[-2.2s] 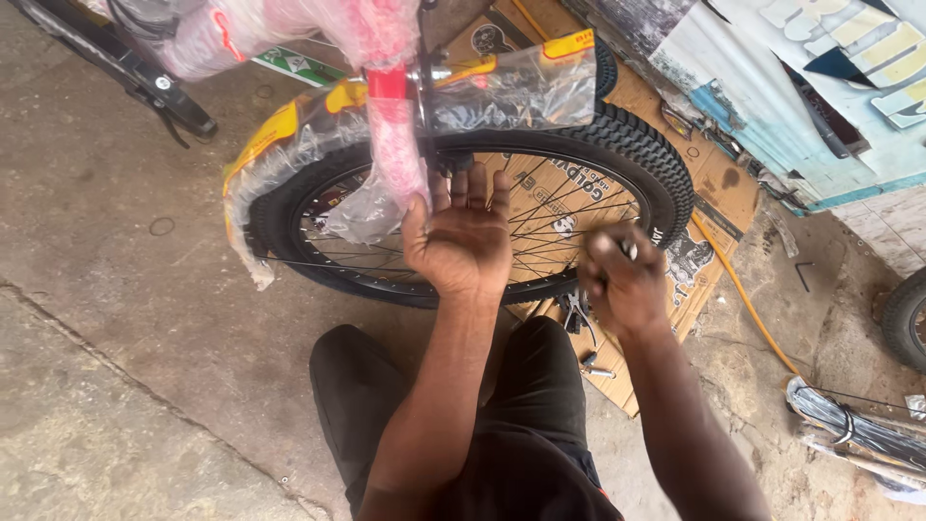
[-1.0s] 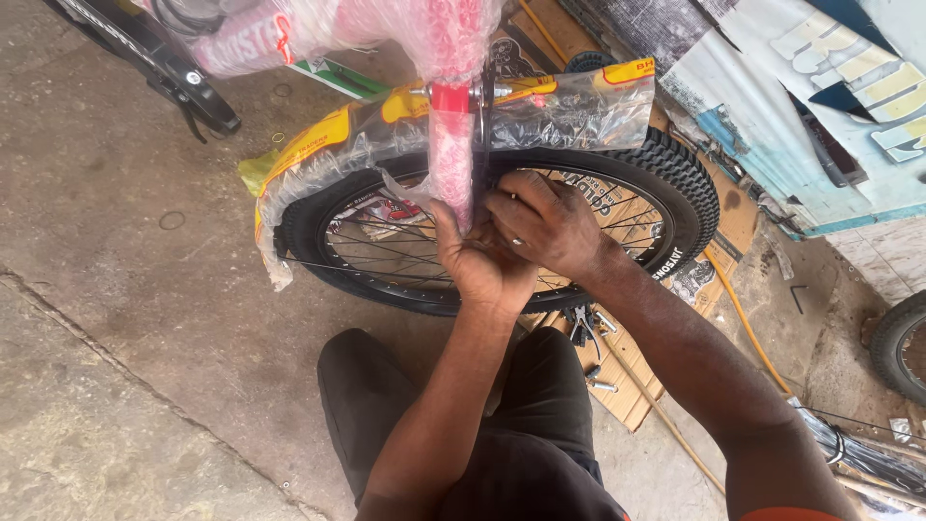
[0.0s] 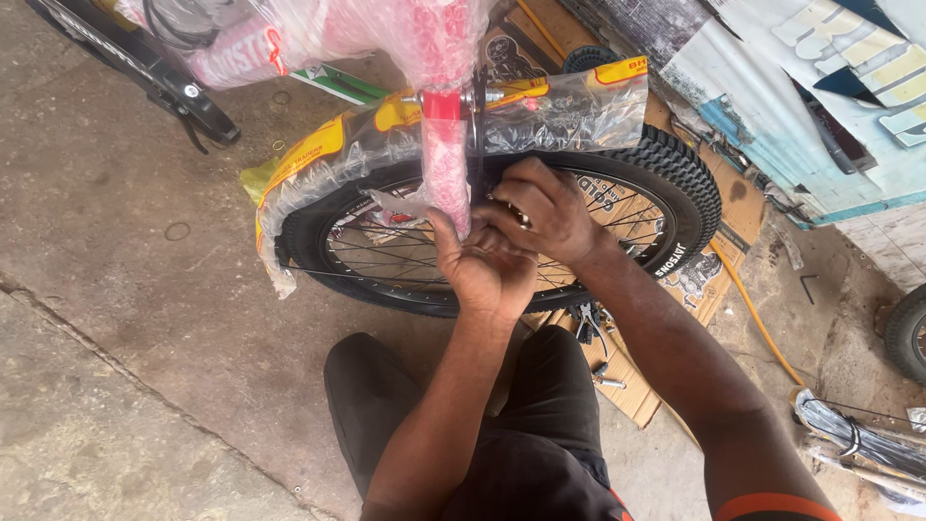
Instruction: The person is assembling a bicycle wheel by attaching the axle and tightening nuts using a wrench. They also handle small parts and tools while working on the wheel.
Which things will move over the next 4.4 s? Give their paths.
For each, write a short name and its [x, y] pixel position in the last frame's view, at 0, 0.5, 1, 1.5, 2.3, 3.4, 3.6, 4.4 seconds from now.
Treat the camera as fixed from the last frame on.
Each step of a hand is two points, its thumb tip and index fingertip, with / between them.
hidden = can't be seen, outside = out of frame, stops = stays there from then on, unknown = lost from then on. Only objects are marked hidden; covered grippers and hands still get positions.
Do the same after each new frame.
small silver wrench: [515, 214] [518, 227] [557, 262] [494, 326] [503, 201] [502, 238] [514, 226] [518, 216]
left hand: [424, 216]/[485, 190] [428, 281]/[436, 267] [433, 180]/[448, 195] [429, 176]/[448, 183] [440, 177]/[452, 185] [444, 184]/[456, 187] [442, 188]/[453, 190] [443, 178]/[451, 178]
right hand: [484, 213]/[492, 204] [482, 209]/[486, 202] [526, 254]/[542, 268] [489, 331]/[494, 332] [530, 200]/[533, 197] [505, 251]/[504, 241] [526, 244]/[522, 230] [531, 226]/[531, 227]

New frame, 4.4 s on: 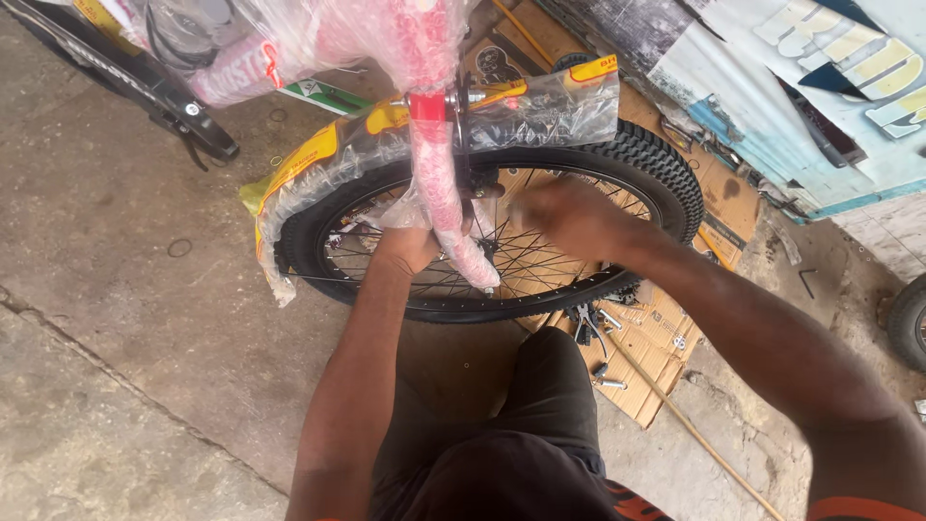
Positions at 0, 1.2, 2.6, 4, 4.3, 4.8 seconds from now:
small silver wrench: [514, 217] [527, 272] [520, 242] [504, 188] [499, 185] [494, 209]
left hand: [440, 184]/[448, 184] [447, 185]/[465, 176] [428, 184]/[448, 180] [438, 178]/[451, 185] [439, 179]/[454, 189] [445, 190]/[453, 193]
right hand: [527, 226]/[527, 227] [544, 253]/[537, 254] [529, 245]/[540, 240] [532, 191]/[527, 177] [536, 181]/[533, 183] [497, 228]/[502, 226]

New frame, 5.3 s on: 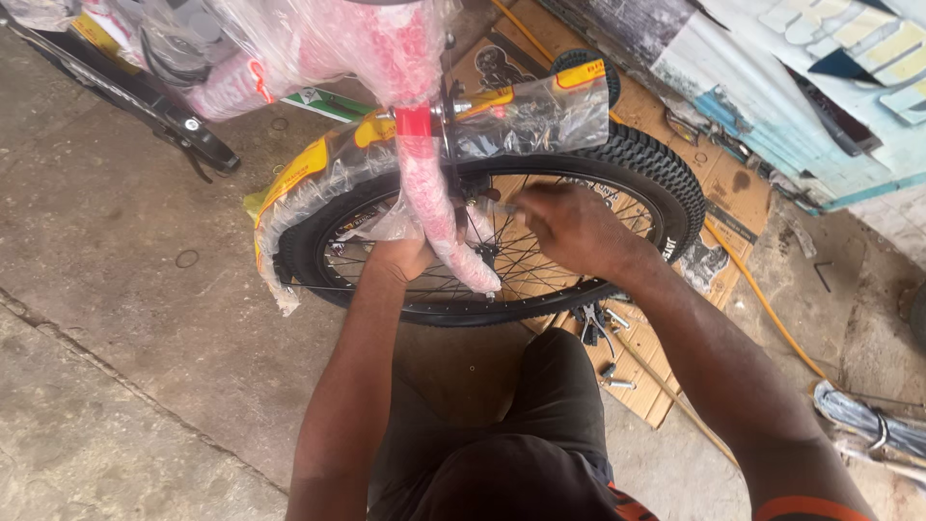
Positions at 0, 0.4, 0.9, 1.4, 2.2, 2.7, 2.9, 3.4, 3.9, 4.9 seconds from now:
small silver wrench: [503, 208] [499, 240] [504, 174] [508, 189] [500, 195] [495, 199] [496, 199] [472, 205] [483, 205] [480, 209]
left hand: [437, 193]/[446, 196] [440, 189]/[449, 196] [438, 184]/[447, 191] [441, 186]/[449, 187] [442, 186]/[450, 190] [442, 192]/[452, 192] [440, 192]/[448, 197] [431, 174]/[436, 181] [430, 182]/[439, 193] [436, 181]/[439, 190]
right hand: [525, 228]/[509, 226] [515, 238]/[511, 231] [529, 187]/[524, 173] [532, 196]/[529, 180] [494, 197]/[497, 187] [518, 203]/[522, 196] [516, 205]/[522, 196] [477, 220]/[470, 218] [507, 206]/[508, 198] [495, 218]/[493, 219]

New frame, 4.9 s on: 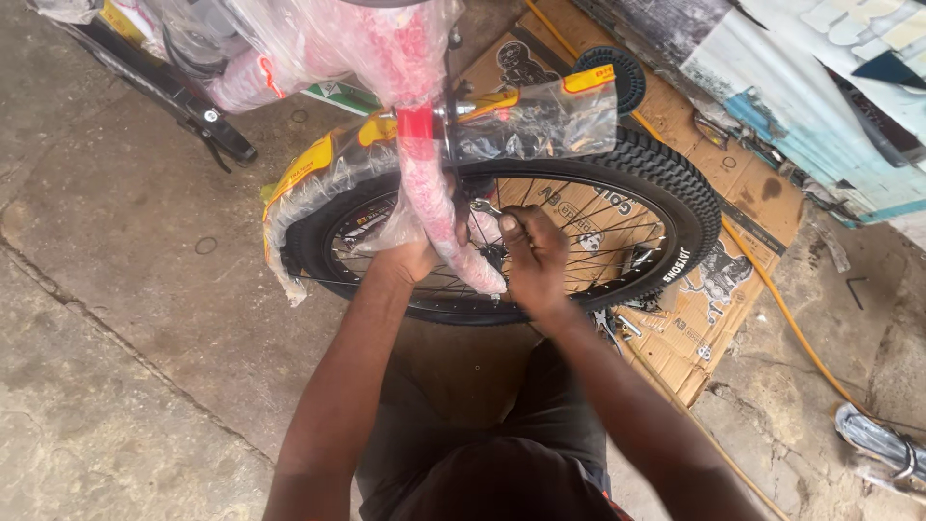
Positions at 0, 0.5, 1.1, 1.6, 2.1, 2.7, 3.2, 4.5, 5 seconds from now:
pink plastic-wrapped bicycle: [424, 185] [424, 185] [424, 185] [424, 185] [424, 185] [424, 185] [412, 190] [428, 190] [406, 174]
small silver wrench: [489, 210] [492, 195] [486, 197] [489, 197] [490, 205] [484, 199] [657, 94] [628, 63] [640, 107]
left hand: [446, 181]/[449, 189] [438, 173]/[448, 185] [432, 168]/[439, 170] [441, 172]/[448, 179] [453, 191]/[455, 190] [423, 168]/[431, 178] [441, 231]/[429, 211] [406, 66]/outside [413, 176]/[378, 155]
right hand: [504, 220]/[501, 221] [520, 198]/[526, 198] [498, 202]/[497, 198] [521, 199]/[528, 195] [525, 209]/[520, 203] [509, 209]/[507, 201] [658, 111]/[658, 109] [640, 76]/[641, 75] unknown

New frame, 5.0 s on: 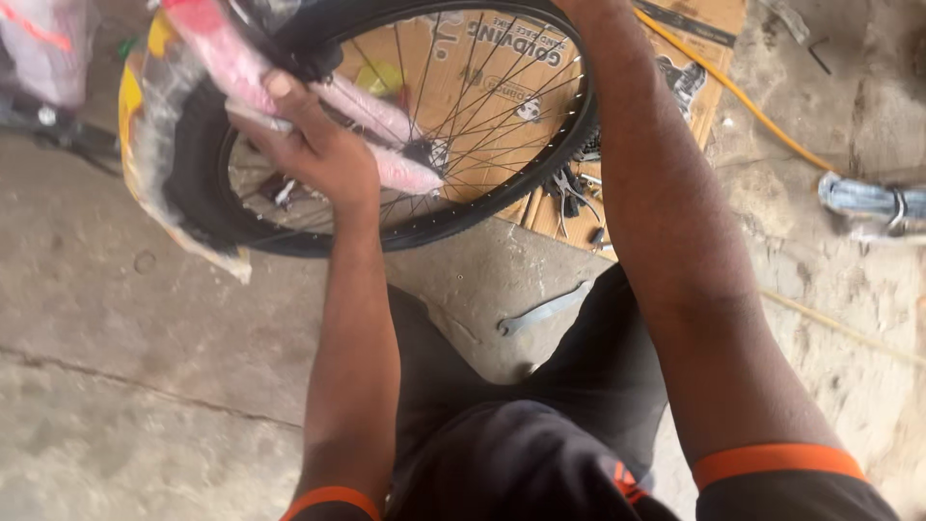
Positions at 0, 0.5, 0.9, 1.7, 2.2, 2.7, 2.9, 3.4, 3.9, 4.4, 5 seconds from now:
pink plastic-wrapped bicycle: [275, 94] [284, 95] [274, 83] [295, 123] [287, 163] [284, 177] [286, 190] [278, 207] [282, 204] [302, 178] [292, 162]
small silver wrench: outside outside [568, 20] [483, 236] [453, 314] [468, 274] [393, 44] hidden hidden hidden hidden
left hand: [287, 95]/[250, 90] [280, 87]/[258, 74] [277, 104]/[253, 76] [262, 113]/[238, 98] [143, 128]/[122, 84] [181, 173]/[163, 140] [180, 213]/[177, 177] [112, 220]/[127, 209] [70, 174]/[87, 175] [497, 312]/[381, 339] [335, 343]/[232, 328]

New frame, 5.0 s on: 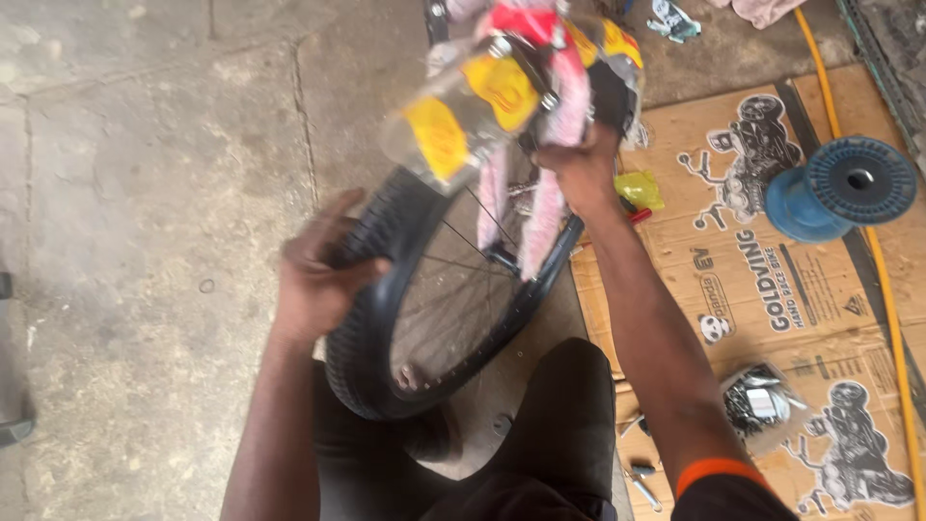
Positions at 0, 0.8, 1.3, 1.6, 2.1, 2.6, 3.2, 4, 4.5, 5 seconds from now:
small black brake pad with bolt: hidden hidden hidden [639, 398] [631, 395] [624, 391] [530, 324] [520, 312] [534, 314] [532, 309]
left hand: [400, 269]/[374, 194] [484, 288]/[469, 259] [530, 289]/[533, 273] [547, 302]/[554, 284] [553, 322]/[558, 304] [537, 345]/[541, 330] [532, 337]/[539, 308] [528, 328]/[522, 306] [543, 323]/[537, 307] [542, 320]/[540, 311]
right hand: [544, 152]/[548, 133] [534, 157]/[553, 141] [645, 342]/[642, 337] [684, 393]/[680, 387] [630, 388]/[628, 381] [617, 382]/[626, 385] [549, 324]/[537, 314] [536, 316]/[528, 314] [552, 303]/[534, 307] [555, 320]/[539, 297]

